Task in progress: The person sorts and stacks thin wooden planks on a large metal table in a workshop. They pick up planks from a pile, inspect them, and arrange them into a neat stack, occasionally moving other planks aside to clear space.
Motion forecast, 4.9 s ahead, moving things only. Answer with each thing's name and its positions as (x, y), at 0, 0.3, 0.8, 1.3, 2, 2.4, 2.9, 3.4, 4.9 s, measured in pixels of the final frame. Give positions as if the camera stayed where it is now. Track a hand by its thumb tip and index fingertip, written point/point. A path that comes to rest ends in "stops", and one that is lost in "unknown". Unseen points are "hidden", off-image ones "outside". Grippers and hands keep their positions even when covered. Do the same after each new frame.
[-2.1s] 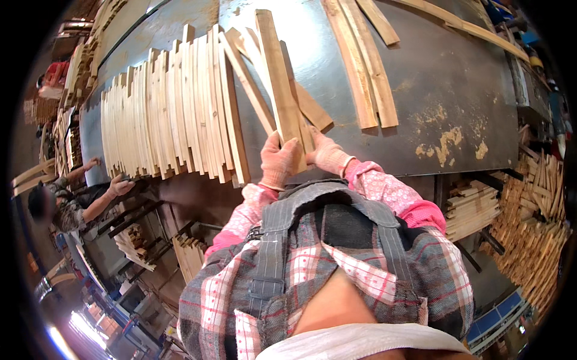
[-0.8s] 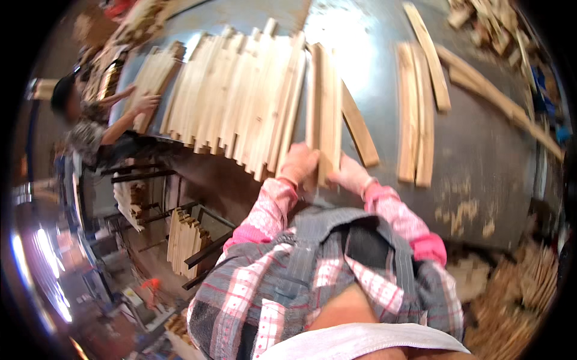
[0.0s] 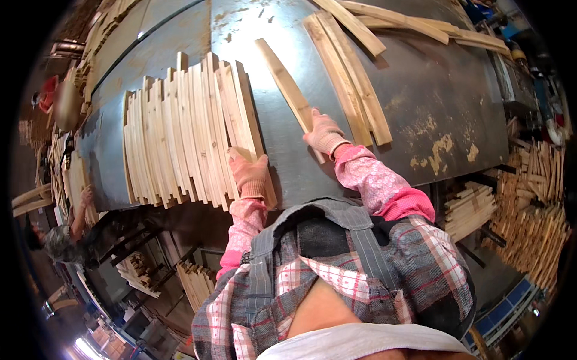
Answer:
thin wooden plank: (290, 94) (255, 134) (255, 134) (255, 134) (255, 134) (255, 134) (255, 134) hidden hidden
thin wooden plank: (338, 79) (338, 79) (325, 76) (326, 97) (324, 113) (311, 114) (207, 120) (178, 146) (178, 146)
pair of wooden planks: (359, 76) (359, 76) (359, 76) (359, 76) (359, 76) (359, 76) (326, 68) (264, 130) hidden
thin wooden plank: (401, 20) (401, 20) (401, 20) (401, 20) (401, 20) (401, 20) (401, 20) (401, 20) (359, 24)
left hand: (264, 155)/(229, 148) (262, 146)/(238, 125) (262, 145)/(238, 128) (263, 144)/(240, 127) (261, 140)/(239, 124) (313, 127)/(301, 124) (205, 156)/(202, 152) (233, 129)/(207, 118) (272, 134)/(254, 117)
right hand: (305, 136)/(314, 115) (284, 170)/(285, 150) (344, 140)/(348, 115) (351, 148)/(341, 138) (347, 151)/(346, 150) (331, 160)/(323, 142) (354, 125)/(366, 94) (277, 178)/(287, 157) (382, 40)/(376, 25)

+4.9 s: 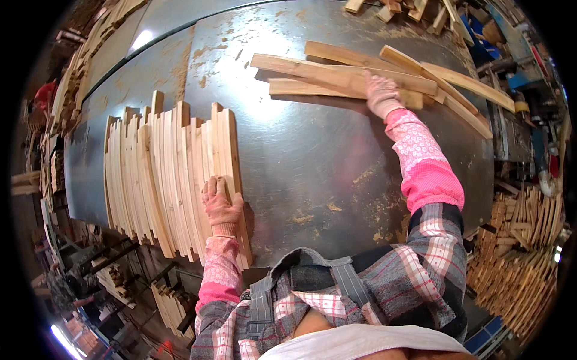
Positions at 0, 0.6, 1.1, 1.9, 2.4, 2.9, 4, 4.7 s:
thin wooden plank: (343, 76) (354, 97) (271, 182) hidden hidden hidden hidden hidden
thin wooden plank: (365, 59) (365, 59) (365, 59) (320, 111) (250, 158) (250, 158) hidden hidden
thin wooden plank: hidden hidden hidden (480, 72) (480, 72) (432, 51) (280, 211) (281, 188)
left hand: (237, 197)/(221, 179) (252, 190)/(230, 168) (255, 187)/(232, 166) (250, 183)/(224, 163) (256, 175)/(232, 151) (247, 184)/(225, 158) (251, 180)/(236, 161) (268, 225)/(264, 208)
right hand: (366, 95)/(363, 76) (299, 141)/(305, 129) (277, 175)/(279, 173) (311, 131)/(315, 130) (368, 69)/(383, 60) (422, 58)/(431, 62) (283, 199)/(286, 186) (282, 192)/(289, 182)

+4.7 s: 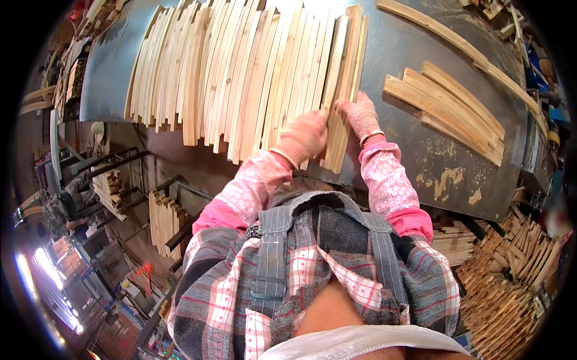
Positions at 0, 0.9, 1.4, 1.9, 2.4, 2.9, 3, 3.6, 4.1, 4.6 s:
row of stacked wooden planks: (239, 81) (239, 81) (239, 81) (239, 81) (239, 81) (239, 81) (239, 81) (239, 81) (239, 81) (228, 77)
thin wooden plank: (352, 90) (328, 101) (329, 87) hidden hidden hidden hidden hidden hidden hidden
wooden plank with dark edge: (334, 81) (309, 77) outside hidden hidden hidden hidden hidden hidden hidden
thin wooden plank: (428, 27) (428, 27) (428, 27) outside (419, 6) (479, 46) (479, 43) (429, 43) (356, 91) (329, 56)
thin wooden plank: (505, 81) (505, 81) (505, 81) (505, 81) (505, 81) (473, 17) (481, 23) (404, 29) (354, 74) hidden
thin wooden plank: hidden (514, 73) (514, 73) (514, 73) (514, 73) (454, 61) (452, 49) (424, 56) (344, 92) hidden
left hand: (321, 127)/(322, 108) (300, 112)/(305, 109) (343, 93)/(327, 64) (334, 100)/(325, 73) (351, 83)/(343, 58) (386, 50)/(380, 37) (398, 56)/(393, 52) (360, 105)/(348, 96) (340, 132)/(332, 112) (353, 124)/(348, 96)
right hand: (341, 103)/(348, 98) (332, 107)/(340, 103) (428, 36)/(434, 33) (357, 19)/(360, 9) (418, 50)/(403, 51) (441, 93)/(455, 93) (428, 81)/(451, 78) (410, 94)/(402, 87) (351, 135)/(360, 128) (346, 85)/(361, 96)

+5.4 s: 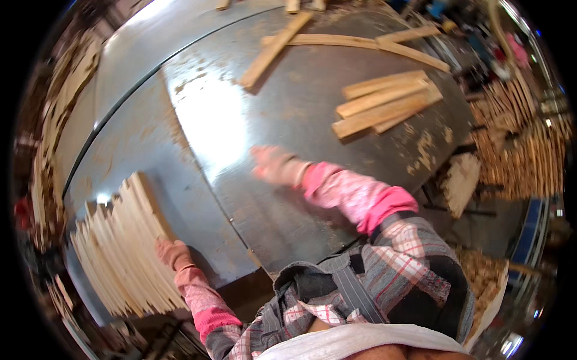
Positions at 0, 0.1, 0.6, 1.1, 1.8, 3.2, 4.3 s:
row of stacked wooden planks: (126, 252) (129, 231) stops
small pile of wooden planks: (388, 103) (388, 103) (388, 110) (395, 123) (395, 123) (395, 123) (396, 128)
thin wooden plank: (275, 49) (275, 49) (270, 40) (285, 34) (263, 77) (230, 188) (164, 243)
thin wooden plank: (320, 40) (320, 40) (320, 40) (320, 40) (274, 118) (231, 195) (169, 241)
thin wooden plank: (415, 54) (415, 54) (415, 54) (415, 54) (382, 64) (235, 193) (173, 239)
left hand: (177, 239)/(161, 233) (175, 213)/(159, 206) (259, 77)/(238, 60) (282, 74)/(267, 71) (267, 120)/(240, 114) (274, 207)/(243, 203) (258, 182)/(239, 169)
right hand: (260, 171)/(258, 154) (321, 137)/(326, 125) (388, 118)/(381, 104) (382, 107)/(380, 94) (361, 98)/(369, 83) (284, 226)/(277, 210) (374, 182)/(371, 180)

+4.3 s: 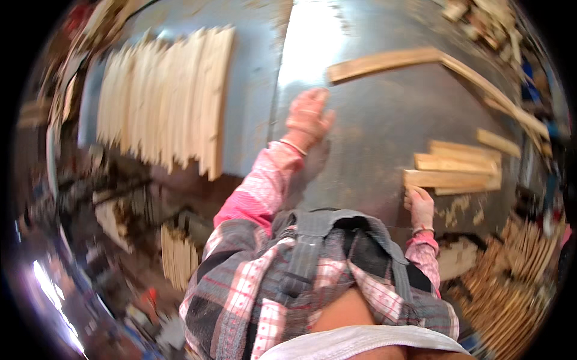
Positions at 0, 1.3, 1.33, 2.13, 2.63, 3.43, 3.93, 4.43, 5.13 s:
small pile of wooden planks: (455, 168) (436, 153) (432, 144) (386, 131) (385, 109) (382, 105) (396, 107) (392, 97) (391, 90)
few wooden planks: (383, 63) (445, 67) (446, 75) (309, 141) (290, 117) (245, 93) (242, 86) hidden hidden
pale wooden plank: (487, 88) (487, 88) (487, 88) (487, 88) (487, 88) (487, 88) (487, 88) (487, 88) (361, 62)
thin wooden plank: hidden hidden hidden (358, 96) (358, 96) (358, 96) (358, 96) (358, 96) (348, 56)
left hand: (332, 112)/(326, 90) (397, 77)/(411, 51) (397, 82)/(412, 58) (306, 170)/(318, 158) (300, 149)/(296, 145) (259, 148)/(244, 137) (250, 137)/(230, 121) (308, 87)/(285, 64) (369, 127)/(347, 99)
right hand: (412, 190)/(410, 187) (454, 157)/(467, 171) (450, 151)/(465, 164) (373, 195)/(398, 178) (371, 176)/(401, 158) (364, 170)/(385, 148) (244, 160)/(248, 149) (390, 152)/(416, 137) (382, 162)/(407, 140)

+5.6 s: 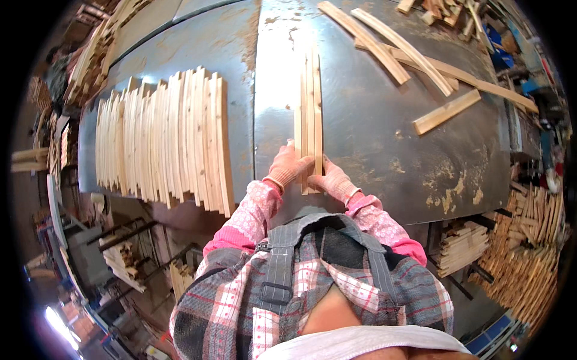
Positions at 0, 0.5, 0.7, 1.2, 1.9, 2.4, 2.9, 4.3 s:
small pile of wooden planks: (315, 117) (265, 110) (235, 129) (240, 127) (240, 127) hidden hidden hidden
pale wooden plank: (305, 117) (259, 108) (227, 127) hidden hidden hidden hidden hidden
thin wooden plank: (298, 119) (255, 108) (219, 126) hidden hidden hidden hidden hidden
thin wooden plank: (365, 42) (365, 42) (365, 42) (365, 42) (367, 50) (342, 64) (324, 89) hidden
pale wooden plank: (404, 48) (404, 48) (404, 48) (406, 43) (342, 66) (330, 81) (323, 89) hidden
pair of wooden planks: (428, 65) (428, 65) (428, 65) (428, 65) (428, 65) (382, 52) (365, 104) (256, 125)
left hand: (312, 157)/(295, 136) (268, 149)/(250, 130) (244, 162)/(228, 144) (344, 84)/(324, 70) (342, 121)/(320, 108) (336, 119)/(317, 111) (333, 120)/(317, 114) (303, 135)/(297, 116)
right hand: (310, 178)/(311, 158) (316, 180)/(320, 165) (348, 151)/(356, 138) (416, 87)/(429, 72) (349, 144)/(346, 130) (420, 70)/(412, 51) (360, 93)/(356, 94) (403, 125)/(411, 117)

